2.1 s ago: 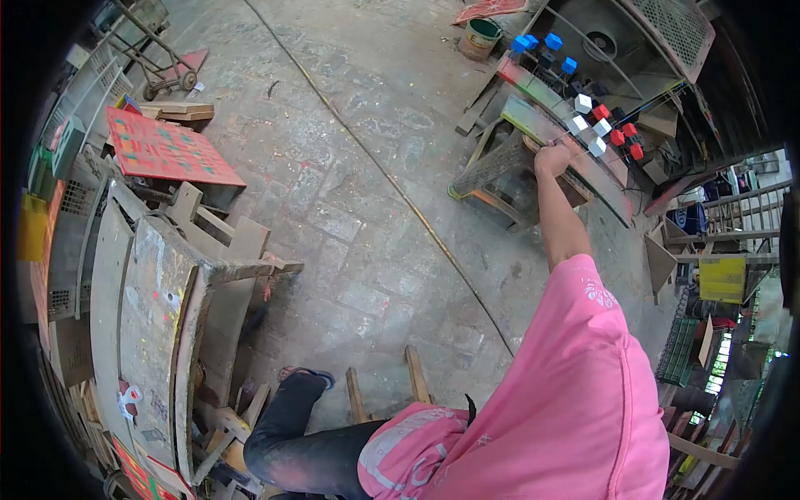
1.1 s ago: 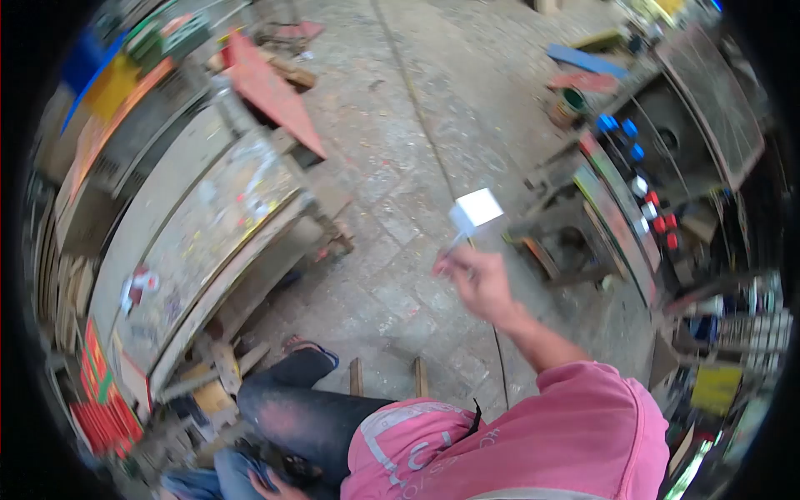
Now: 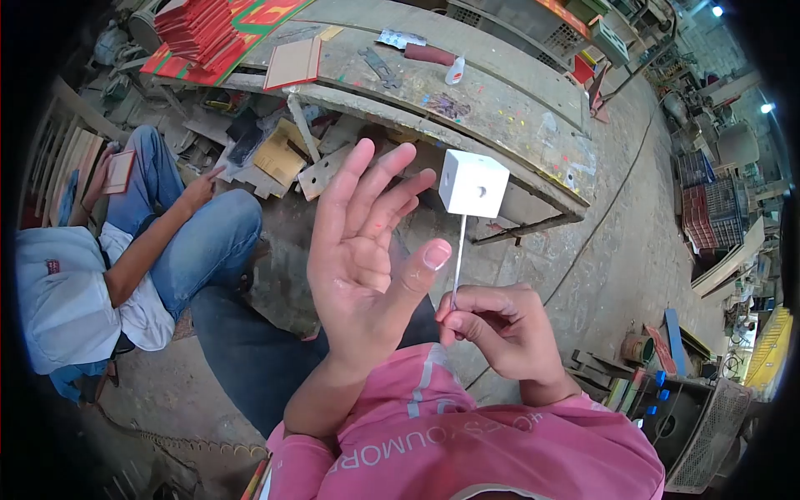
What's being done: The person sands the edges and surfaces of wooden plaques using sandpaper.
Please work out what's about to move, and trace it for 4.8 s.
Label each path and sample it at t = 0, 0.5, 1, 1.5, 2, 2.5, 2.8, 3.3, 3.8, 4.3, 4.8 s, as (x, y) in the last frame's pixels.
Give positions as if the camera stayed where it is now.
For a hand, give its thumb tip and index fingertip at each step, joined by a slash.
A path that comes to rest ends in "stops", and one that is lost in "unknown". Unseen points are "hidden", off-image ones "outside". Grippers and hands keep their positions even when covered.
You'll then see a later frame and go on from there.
white cube on a stick: (474, 184) (479, 174) (477, 156) (480, 157) (480, 152) (486, 154) (484, 156) (486, 145) (507, 152) (605, 283) (614, 418)
left hand: (449, 249)/(365, 143) (468, 256)/(412, 174) (465, 258)/(414, 172) unknown
right hand: (453, 317)/(443, 318) (455, 317)/(445, 316) (454, 305)/(443, 302) (456, 306)/(445, 300) (453, 305)/(445, 299) (451, 306)/(443, 301) (450, 305)/(441, 301) (451, 305)/(445, 296) (454, 306)/(451, 297) (534, 315)/(534, 302) (608, 406)/(607, 405)

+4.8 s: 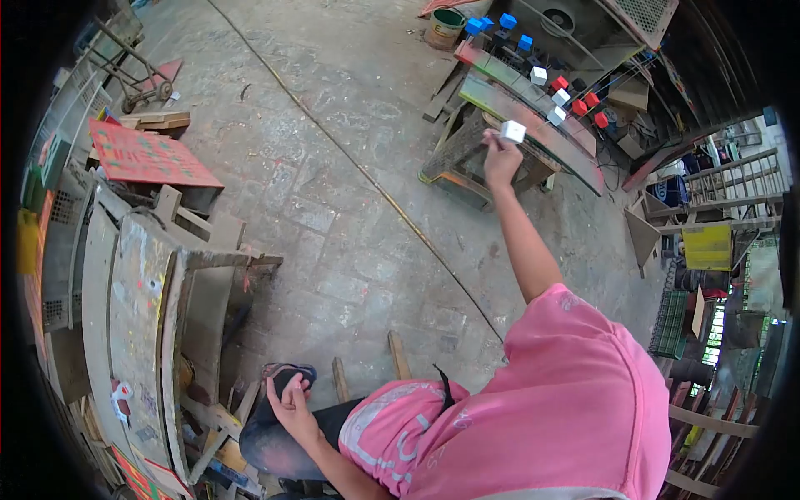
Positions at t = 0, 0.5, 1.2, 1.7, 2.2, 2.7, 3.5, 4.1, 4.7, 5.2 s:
white cube on a stick: (512, 131) (538, 106) (532, 99) (524, 93) (521, 90) (523, 88) hidden hidden hidden hidden
left hand: (294, 386)/(269, 377) (299, 384)/(278, 376) (301, 381)/(280, 374) (303, 378)/(282, 372) (308, 379)/(287, 370) (303, 395)/(283, 383) outside/(309, 488) (293, 493)/(316, 486) stops
right hand: (490, 134)/(488, 133) (508, 107)/(506, 108) (505, 110)/(507, 110) (502, 109)/(506, 110) (502, 110)/(505, 108) (492, 122)/(499, 125) outside outside/(340, 497) (336, 497)/(346, 493) (338, 499)/(347, 495)

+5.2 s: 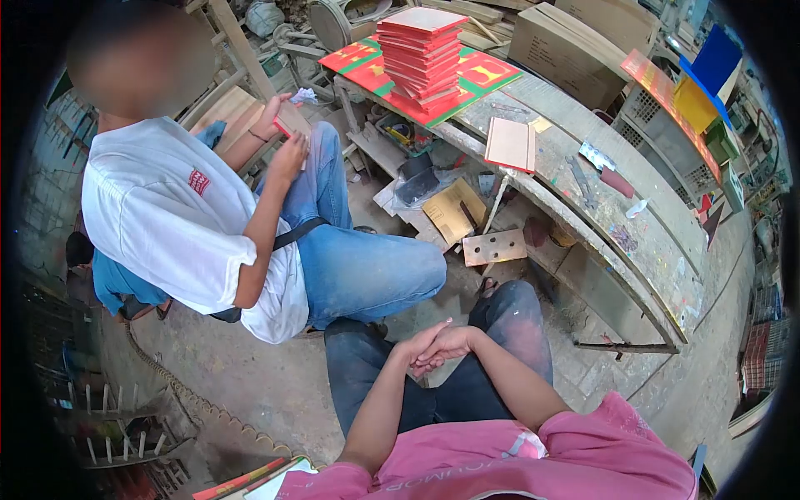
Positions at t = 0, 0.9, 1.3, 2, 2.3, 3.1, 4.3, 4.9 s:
red-edged wooden plaque: (510, 144) (510, 144) (510, 144) (510, 144) (510, 144) (510, 144) (500, 133) (518, 374)
folded reddish sandpaper with blue-white backing: (616, 182) (616, 182) (616, 182) (616, 182) (616, 182) (616, 182) (538, 128) (561, 335)
left hand: (449, 318)/(447, 351) (449, 319)/(449, 345) (449, 318)/(449, 347) (448, 316)/(444, 351) (449, 317)/(449, 346) (447, 322)/(451, 336) (451, 327)/(450, 334) (489, 346)/(493, 348)
right hand: (419, 360)/(415, 369) (421, 360)/(416, 367) (420, 358)/(414, 366) (420, 360)/(415, 367) (419, 358)/(416, 368) (525, 233)/(521, 231) (508, 140)/(527, 146) (534, 350)/(537, 341)

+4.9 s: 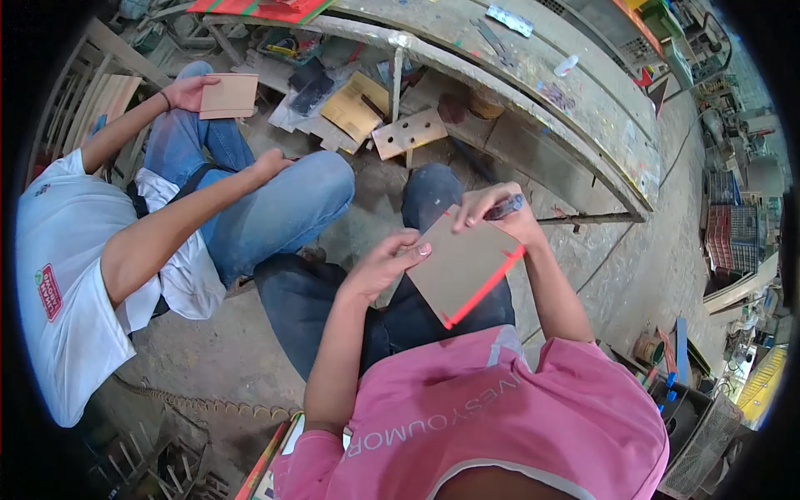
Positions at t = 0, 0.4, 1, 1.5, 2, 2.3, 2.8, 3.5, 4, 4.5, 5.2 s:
red-edged wooden plaque: (462, 265) (436, 263) (445, 275) (446, 275) (448, 275) (456, 271) (467, 275) (469, 271) (468, 270) (458, 258) (469, 268)
folded reddish sandpaper with blue-white backing: (502, 207) (522, 232) (480, 258) (469, 252) (486, 230) (557, 178) (436, 247) (434, 229) (491, 165) (552, 206) (471, 239)
left hand: (418, 238)/(426, 240) (416, 271)/(413, 275) (437, 269)/(437, 264) (438, 271)/(437, 265) (439, 269)/(439, 264) (439, 268)/(439, 261) (451, 285)/(443, 259) (453, 281)/(451, 254) (453, 278)/(448, 249) (453, 283)/(446, 261) (452, 268)/(449, 243)
right hand: (473, 231)/(473, 219) (516, 246)/(517, 217) (476, 275)/(469, 251) (466, 268)/(460, 244) (471, 267)/(461, 242) (553, 212)/(550, 188) (461, 273)/(443, 249) (464, 260)/(436, 238) (503, 217)/(477, 193) (554, 215)/(545, 196) (471, 258)/(455, 230)

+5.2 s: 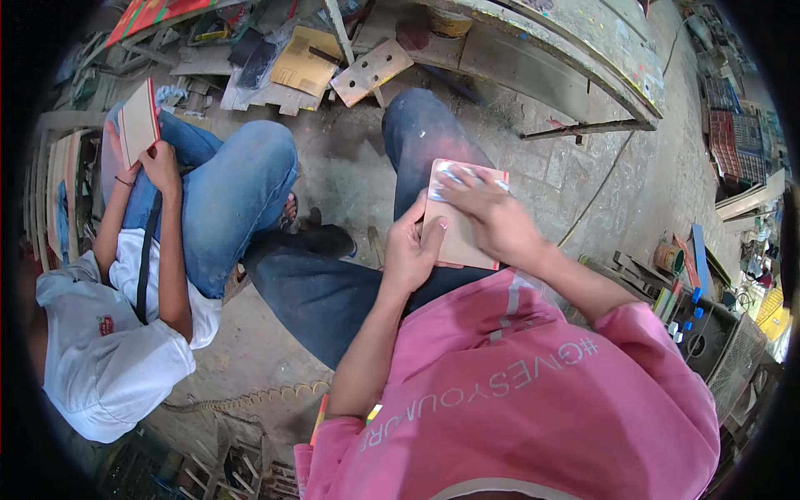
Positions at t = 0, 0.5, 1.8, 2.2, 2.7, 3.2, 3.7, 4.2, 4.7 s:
folded reddish sandpaper with blue-white backing: (460, 182) (486, 162) (474, 198) (458, 158) (475, 193) (506, 195) (582, 131) (482, 178) (476, 145)
left hand: (444, 221)/(437, 189) (450, 223)/(439, 192) (418, 209)/(426, 200) (445, 218)/(448, 201) (447, 220)/(451, 207) (446, 218)/(449, 206) (435, 222)/(438, 205) (443, 233)/(447, 228) (444, 221)/(438, 201)
right hand: (465, 203)/(439, 175) (480, 211)/(463, 182) (493, 230)/(473, 197) (464, 217)/(450, 183) (486, 237)/(472, 202) (541, 214)/(528, 183) (590, 156)/(580, 132) (500, 206)/(481, 182) (483, 191)/(468, 159)

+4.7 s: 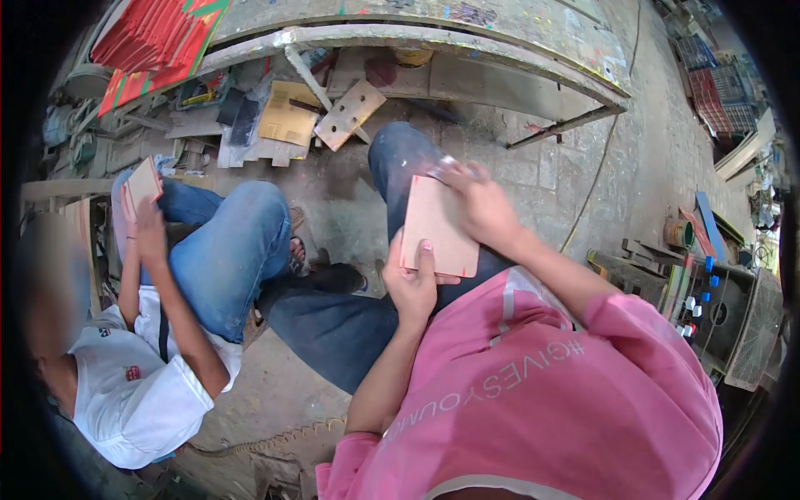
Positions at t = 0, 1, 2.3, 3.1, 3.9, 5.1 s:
red-edged wooden plaque: (441, 226) (445, 225) (464, 231) (467, 230) (465, 229) (484, 244)
folded reddish sandpaper with blue-white backing: (445, 167) (523, 154) (425, 205) (455, 174) (469, 210) (447, 186)
left hand: (425, 243)/(418, 226) (423, 242)/(414, 223) (455, 243)/(434, 225) (455, 242)/(440, 220) (454, 241)/(444, 222) (458, 250)/(457, 238)
right hand: (459, 209)/(440, 182) (525, 179)/(501, 154) (456, 218)/(427, 195) (465, 217)/(445, 190) (477, 232)/(461, 205) (473, 221)/(447, 196)

